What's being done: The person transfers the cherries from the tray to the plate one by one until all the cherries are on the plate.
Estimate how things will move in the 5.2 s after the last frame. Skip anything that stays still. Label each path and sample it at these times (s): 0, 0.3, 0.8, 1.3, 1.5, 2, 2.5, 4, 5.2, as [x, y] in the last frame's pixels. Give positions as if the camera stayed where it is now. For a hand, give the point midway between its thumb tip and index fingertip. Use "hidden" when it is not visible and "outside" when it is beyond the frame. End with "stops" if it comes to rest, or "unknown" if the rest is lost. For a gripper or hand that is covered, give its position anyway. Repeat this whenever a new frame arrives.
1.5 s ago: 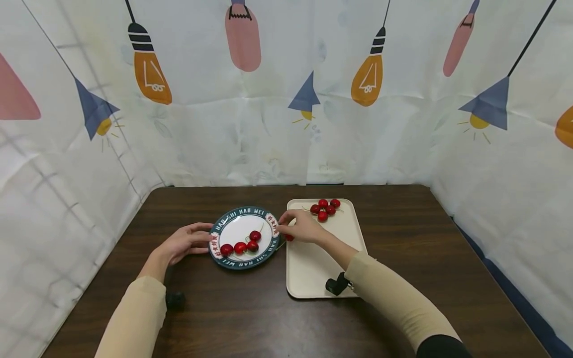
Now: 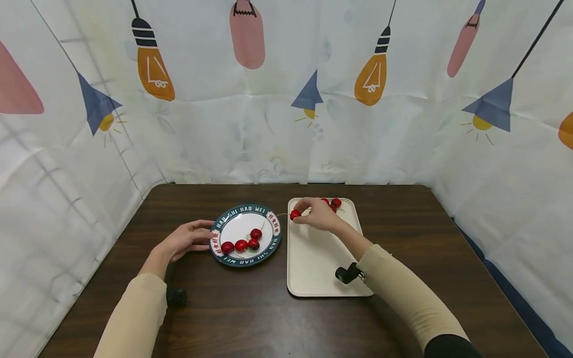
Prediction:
red cherry: [295, 215] [281, 220] [262, 234] stops
red cherry: [324, 214] [324, 214] [324, 214] [324, 214] [322, 215] [321, 216] [319, 217] [287, 215] [266, 224]
right hand: [285, 218] [271, 222] [291, 218] [316, 215] [315, 217] [315, 219] [310, 221] [277, 219] [290, 218]

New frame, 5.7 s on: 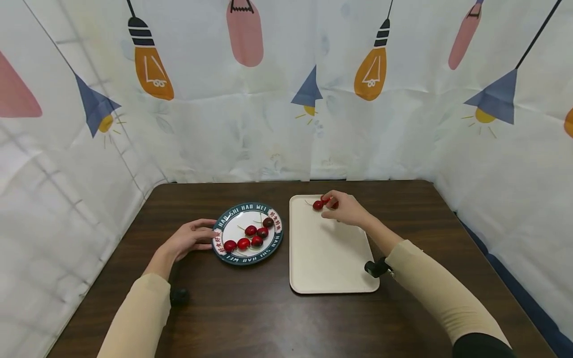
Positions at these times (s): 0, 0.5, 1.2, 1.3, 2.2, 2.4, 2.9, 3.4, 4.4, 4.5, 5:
red cherry: [333, 204] [333, 204] [332, 204] [331, 204] [327, 207] [328, 206] [318, 203] [301, 206] [270, 216] [268, 217] [253, 222]
right hand: [314, 208] [335, 203] [327, 202] [325, 204] [322, 211] [322, 208] [311, 206] [294, 209] [261, 220] [258, 220] [252, 219]

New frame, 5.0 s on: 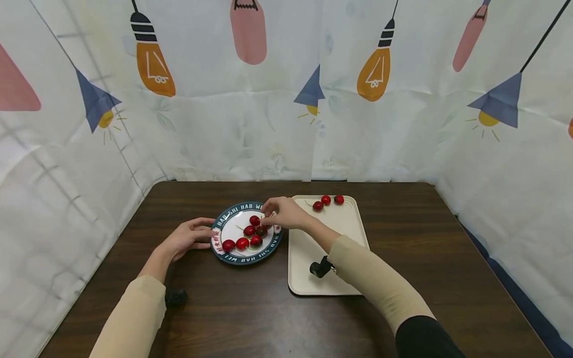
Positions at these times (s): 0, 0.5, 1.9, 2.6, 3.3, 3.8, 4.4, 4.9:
red cherry: [338, 200] [338, 200] [339, 199] [337, 203] [334, 201] [318, 202] [301, 205] [276, 216]
right hand: [252, 218] [271, 213] [333, 197] [329, 203] [326, 203] [309, 204] [292, 208] [266, 218]

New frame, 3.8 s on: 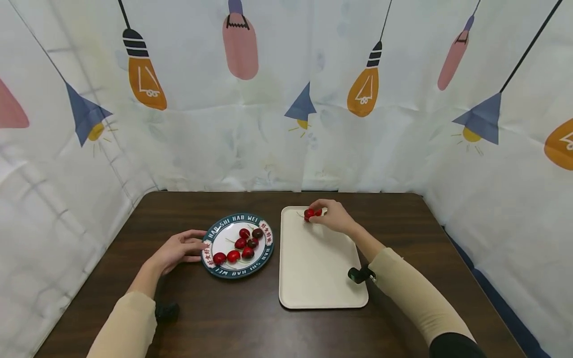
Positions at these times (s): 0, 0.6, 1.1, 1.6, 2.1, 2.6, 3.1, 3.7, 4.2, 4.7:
red cherry: [310, 213] [293, 217] [268, 228] [251, 228] [237, 232] [233, 223] stops
right hand: [301, 215] [284, 219] [258, 230] [240, 232] [230, 231] [252, 227] [290, 218] [303, 215] [298, 219] [294, 218]

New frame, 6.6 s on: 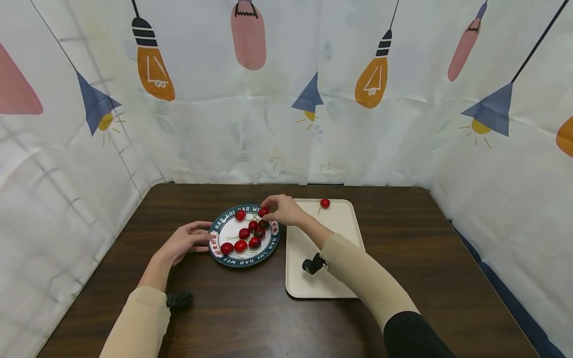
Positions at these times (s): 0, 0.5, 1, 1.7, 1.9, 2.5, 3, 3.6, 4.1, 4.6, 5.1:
red cherry: [325, 203] [325, 203] [325, 203] [325, 203] [325, 203] [325, 202] [325, 203] [320, 209] [316, 208] [298, 208] [285, 212]
right hand: [252, 214] [247, 214] [257, 212] [286, 206] [298, 204] [317, 203] [318, 204] [312, 211] [307, 209] [289, 210] [275, 214]

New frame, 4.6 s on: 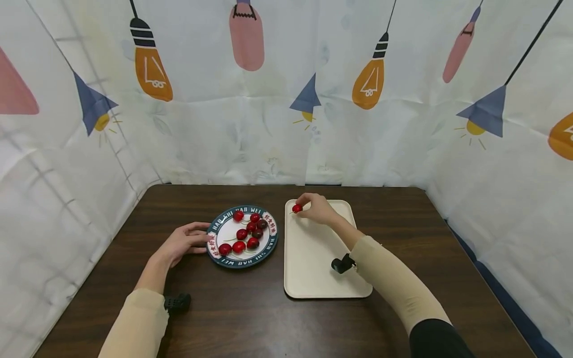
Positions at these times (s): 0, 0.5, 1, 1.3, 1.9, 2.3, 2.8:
red cherry: [296, 209] [283, 212] [274, 213] [269, 213] [256, 216] [249, 218] [229, 221]
right hand: [287, 211] [273, 215] [264, 216] [258, 217] [245, 219] [237, 220] [238, 217]

